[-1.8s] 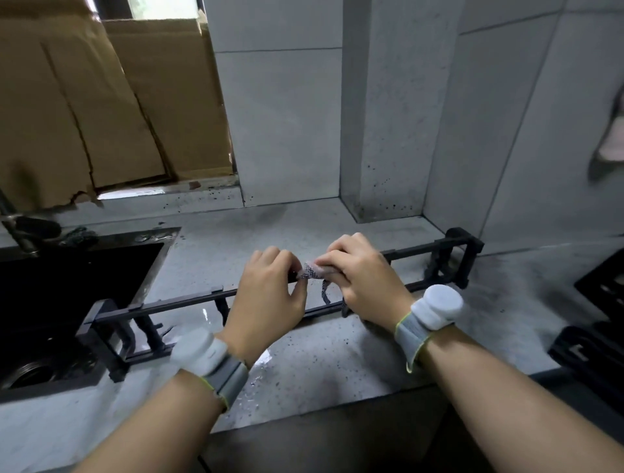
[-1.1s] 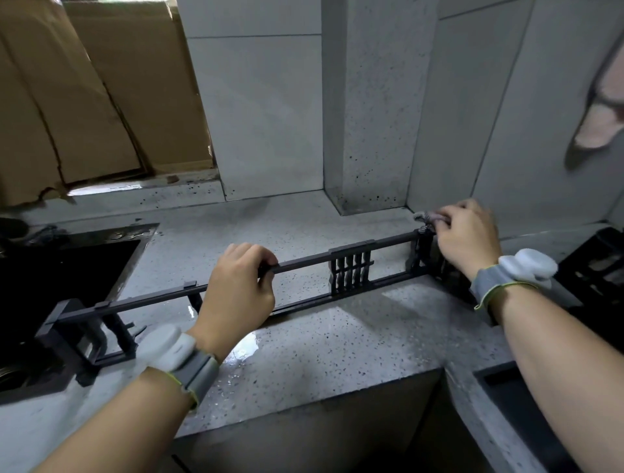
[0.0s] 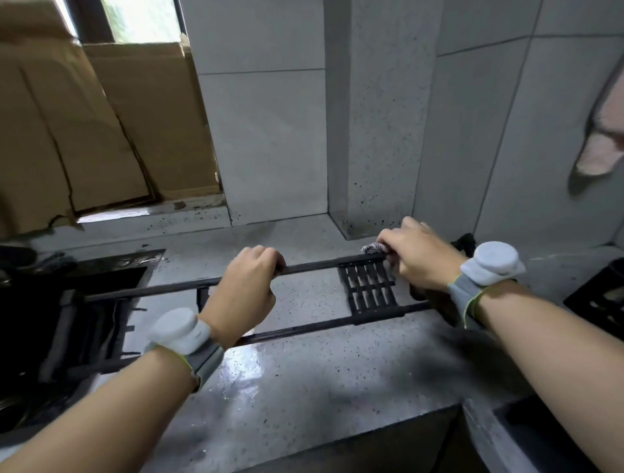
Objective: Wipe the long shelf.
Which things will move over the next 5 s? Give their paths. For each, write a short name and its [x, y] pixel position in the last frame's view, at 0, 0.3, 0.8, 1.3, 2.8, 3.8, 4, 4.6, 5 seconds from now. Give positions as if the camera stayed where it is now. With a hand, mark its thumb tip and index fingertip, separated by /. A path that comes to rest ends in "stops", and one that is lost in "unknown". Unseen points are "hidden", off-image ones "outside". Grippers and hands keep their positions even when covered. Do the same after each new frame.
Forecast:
long black shelf rack with hooks: [273, 300] [279, 320] [298, 319] [288, 322] [303, 316] [307, 317] [306, 318] [311, 311] [313, 315]
mauve rag with dark trim: [385, 254] [386, 273] [489, 261] [460, 297] [348, 337] [266, 355] [245, 359] [262, 325] [247, 324]
left hand: [259, 276]/[277, 268] [274, 286]/[288, 287] [295, 291]/[301, 286] [335, 332]/[328, 332] [300, 340]/[288, 319] [236, 360]/[233, 350] [233, 362]/[230, 351] [234, 360]/[230, 347] [181, 382]/[170, 371]
right hand: [400, 254]/[384, 252] [393, 268]/[386, 274] [457, 232]/[455, 213] [472, 295]/[463, 293] [355, 330]/[345, 320] [276, 346]/[270, 346] [238, 353]/[238, 344] [244, 301]/[239, 294] [232, 293]/[228, 284]

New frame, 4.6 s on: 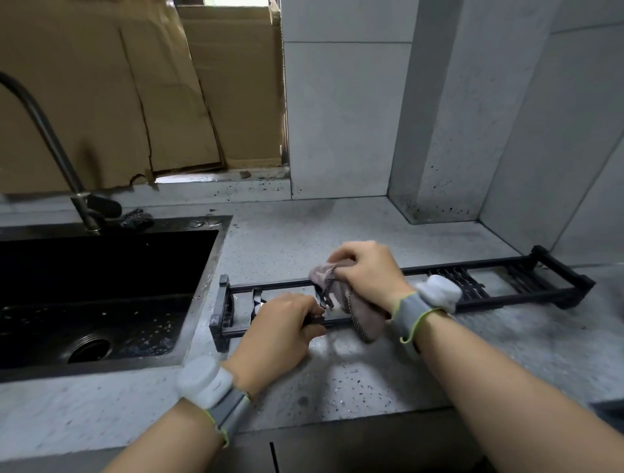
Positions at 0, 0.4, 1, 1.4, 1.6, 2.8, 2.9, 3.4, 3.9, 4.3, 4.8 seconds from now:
long black shelf rack with hooks: [405, 288] [410, 291] [395, 295] [389, 297] [387, 298] [397, 299] [401, 298] [386, 297] stops
mauve rag with dark trim: [349, 295] [345, 292] [269, 333] [264, 357] [270, 324] [304, 295] [335, 311] [476, 263] [439, 281] stops
left hand: [327, 324]/[321, 312] [279, 337]/[272, 325] [249, 332]/[257, 328] [219, 336]/[238, 317] [214, 336]/[234, 315] [218, 350]/[241, 338] [222, 348]/[243, 335] [402, 313]/[380, 279] [424, 316]/[397, 269] stops
right hand: [333, 271]/[328, 264] [331, 261]/[329, 253] [273, 324]/[268, 318] [259, 318]/[265, 313] [278, 281]/[266, 277] [319, 304]/[306, 309] [333, 300]/[321, 299] [465, 252]/[463, 242] [444, 286]/[433, 285] [455, 280]/[435, 274] [456, 286]/[445, 280]

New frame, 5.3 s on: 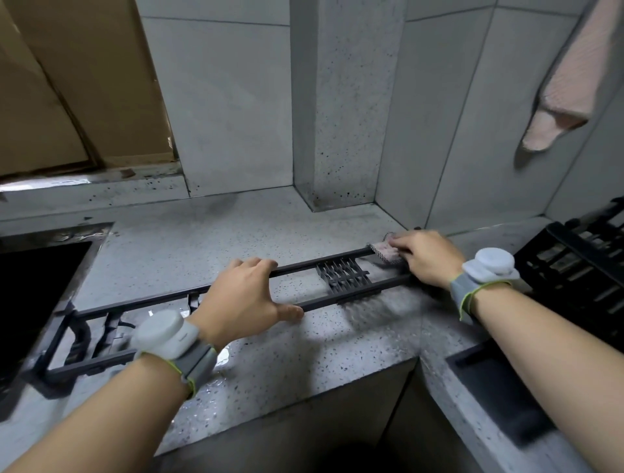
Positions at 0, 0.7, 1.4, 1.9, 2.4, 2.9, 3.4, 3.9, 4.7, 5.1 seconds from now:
long black shelf rack with hooks: [270, 294] [273, 290] [283, 291] [283, 287] [283, 283] [264, 290] stops
mauve rag with dark trim: [388, 251] [306, 255] [193, 299] [311, 291] [213, 319] [128, 347] [67, 302] [81, 298] [21, 346] [18, 356]
left hand: [308, 307]/[278, 259] [309, 311]/[279, 250] [202, 342]/[193, 334] [206, 331]/[198, 326] [181, 336]/[179, 309] [45, 363]/[44, 349] [47, 374]/[42, 351] [45, 375]/[39, 353] outside/[14, 356] outside/[9, 364]
right hand: [403, 254]/[395, 251] [322, 247]/[305, 242] [206, 288]/[185, 281] [329, 285]/[309, 273] [223, 305]/[200, 289] [146, 332]/[130, 326] [69, 270]/[54, 259] [75, 268]/[71, 264] [34, 370]/[9, 371] [9, 374]/[2, 362]

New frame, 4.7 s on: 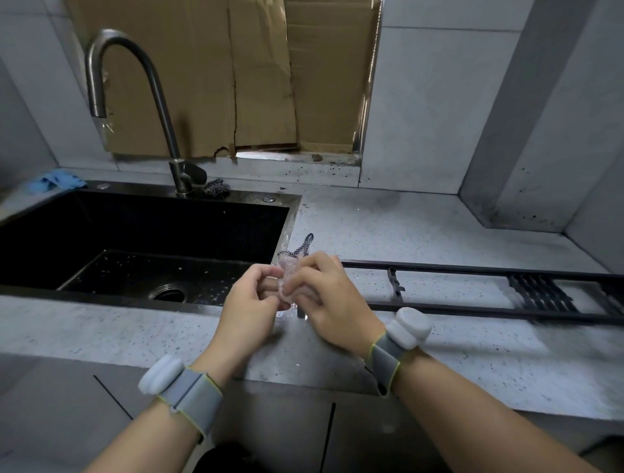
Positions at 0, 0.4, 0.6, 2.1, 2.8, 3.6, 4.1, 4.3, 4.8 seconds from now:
long black shelf rack with hooks: [463, 290] [463, 290] [463, 290] [484, 284] [479, 291] [455, 292] [449, 291] [449, 291] [435, 292]
mauve rag with dark trim: [293, 273] [294, 279] [328, 268] [429, 253] [413, 241] [289, 277] [506, 276] [547, 311] outside
left hand: [266, 304]/[283, 278] [273, 300]/[289, 283] [280, 292]/[292, 277] [351, 241]/[356, 246] [346, 246]/[348, 247] [307, 312]/[294, 320] [328, 265]/[333, 259] [400, 276]/[402, 264] [526, 329]/[489, 277]
right hand: [296, 293]/[285, 288] [286, 290]/[287, 281] [337, 251]/[337, 239] [443, 243]/[437, 252] [405, 208]/[404, 196] [300, 284]/[281, 290] [511, 242]/[498, 239] [563, 272]/[554, 264] outside

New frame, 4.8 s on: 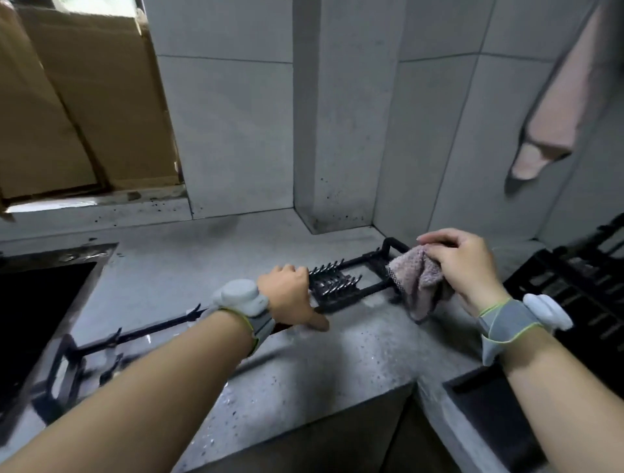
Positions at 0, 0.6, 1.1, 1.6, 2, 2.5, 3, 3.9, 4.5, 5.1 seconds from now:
long black shelf rack with hooks: [263, 314] [156, 296] [119, 295] outside outside [215, 299] [296, 304] [349, 296] [381, 282] [424, 284]
mauve rag with dark trim: [419, 280] [355, 236] [321, 244] [233, 292] [183, 283] stops
left hand: [331, 328]/[302, 286] [205, 331]/[225, 250] [173, 328]/[187, 244] [32, 324]/[24, 240] outside [261, 323]/[250, 261] [352, 341]/[340, 263] [303, 367]/[316, 268] [353, 327]/[334, 265] [394, 322]/[379, 262]
right hand: [423, 248]/[417, 243] [359, 212]/[350, 208] [329, 253]/[320, 251] [229, 265]/[221, 261] [192, 251]/[176, 236] [287, 305]/[267, 284] [356, 317]/[356, 315] [418, 319]/[420, 312] [346, 320]/[353, 305] [387, 289]/[399, 299]

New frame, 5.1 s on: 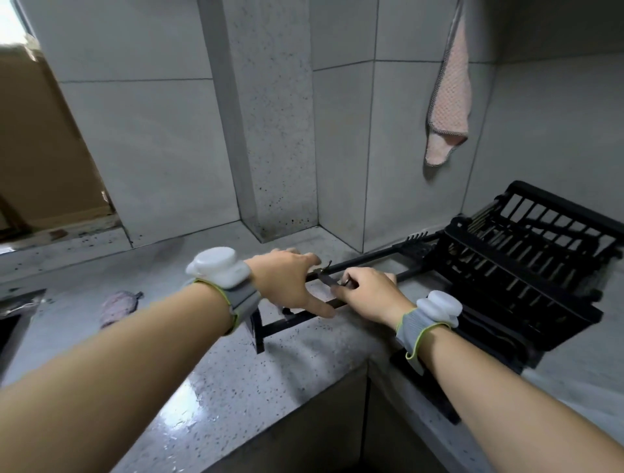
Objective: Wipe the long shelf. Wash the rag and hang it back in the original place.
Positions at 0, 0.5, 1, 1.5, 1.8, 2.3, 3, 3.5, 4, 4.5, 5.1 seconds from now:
long black shelf rack with hooks: [375, 271] [396, 263] [414, 264] [437, 262] [446, 298] stops
mauve rag with dark trim: [119, 307] [119, 307] [119, 307] [119, 307] [119, 307] [111, 315] [174, 207] [233, 133] [200, 108] [191, 93] [284, 68]
left hand: [336, 312]/[319, 259] [320, 342]/[305, 281] [341, 333]/[319, 278] [377, 328]/[342, 269] [236, 311]/[237, 291] [83, 337]/[80, 321] [161, 232]/[183, 204] [234, 119]/[236, 111] [196, 80]/[192, 85] [205, 57]/[204, 56] [287, 21]/[289, 9]
right hand: [330, 283]/[343, 290] [365, 286]/[374, 288] [383, 279]/[379, 265] [374, 284]/[365, 277] [275, 283]/[263, 270] [129, 331]/[131, 318] [209, 211]/[202, 202] [229, 118]/[235, 116] [210, 101]/[202, 92] [207, 53]/[209, 59] [292, 3]/[293, 9]

